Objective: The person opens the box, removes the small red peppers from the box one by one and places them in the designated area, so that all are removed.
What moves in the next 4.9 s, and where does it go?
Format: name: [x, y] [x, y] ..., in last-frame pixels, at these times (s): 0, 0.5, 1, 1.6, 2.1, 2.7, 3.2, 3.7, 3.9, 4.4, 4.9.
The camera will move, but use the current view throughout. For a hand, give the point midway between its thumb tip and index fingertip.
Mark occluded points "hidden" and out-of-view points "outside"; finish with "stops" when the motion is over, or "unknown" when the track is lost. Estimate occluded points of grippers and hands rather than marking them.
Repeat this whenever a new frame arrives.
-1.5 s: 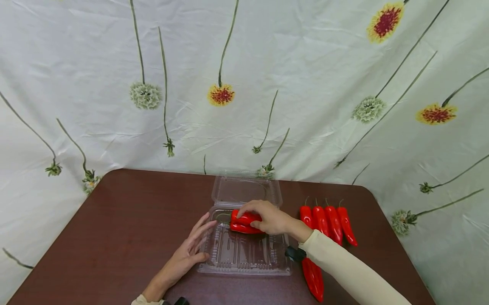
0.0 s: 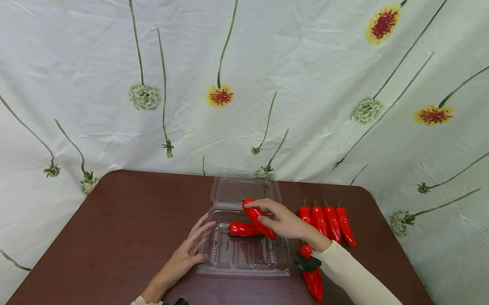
small red pepper: [259, 219] [270, 220] [282, 227] [309, 241] [324, 253] [328, 265] [329, 269] stops
right hand: [243, 213] [253, 213] [270, 217] [297, 229] [311, 240] [314, 250] [316, 253] [313, 254] stops

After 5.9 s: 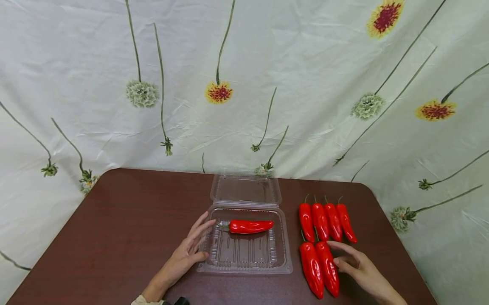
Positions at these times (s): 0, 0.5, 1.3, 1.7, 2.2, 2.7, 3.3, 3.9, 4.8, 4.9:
small red pepper: [250, 227] [250, 227] [250, 227] [250, 227] [250, 227] [250, 227] [250, 228] [249, 238] stops
right hand: [320, 250] [317, 243] [287, 227] [270, 225] [245, 226] [231, 229] [231, 232] [235, 240] stops

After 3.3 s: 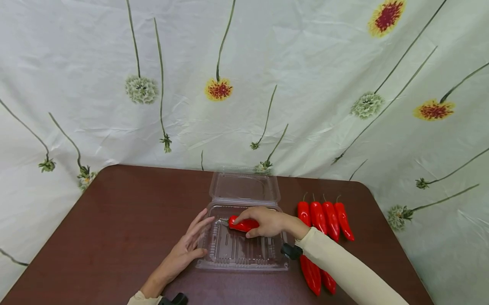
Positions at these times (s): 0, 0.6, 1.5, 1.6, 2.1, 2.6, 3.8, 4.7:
small red pepper: [248, 225] [248, 236] [249, 238] [249, 237] [256, 228] [263, 226] [336, 255] [343, 268]
right hand: [230, 229] [234, 238] [234, 238] [234, 236] [241, 226] [248, 222] [321, 245] [327, 258]

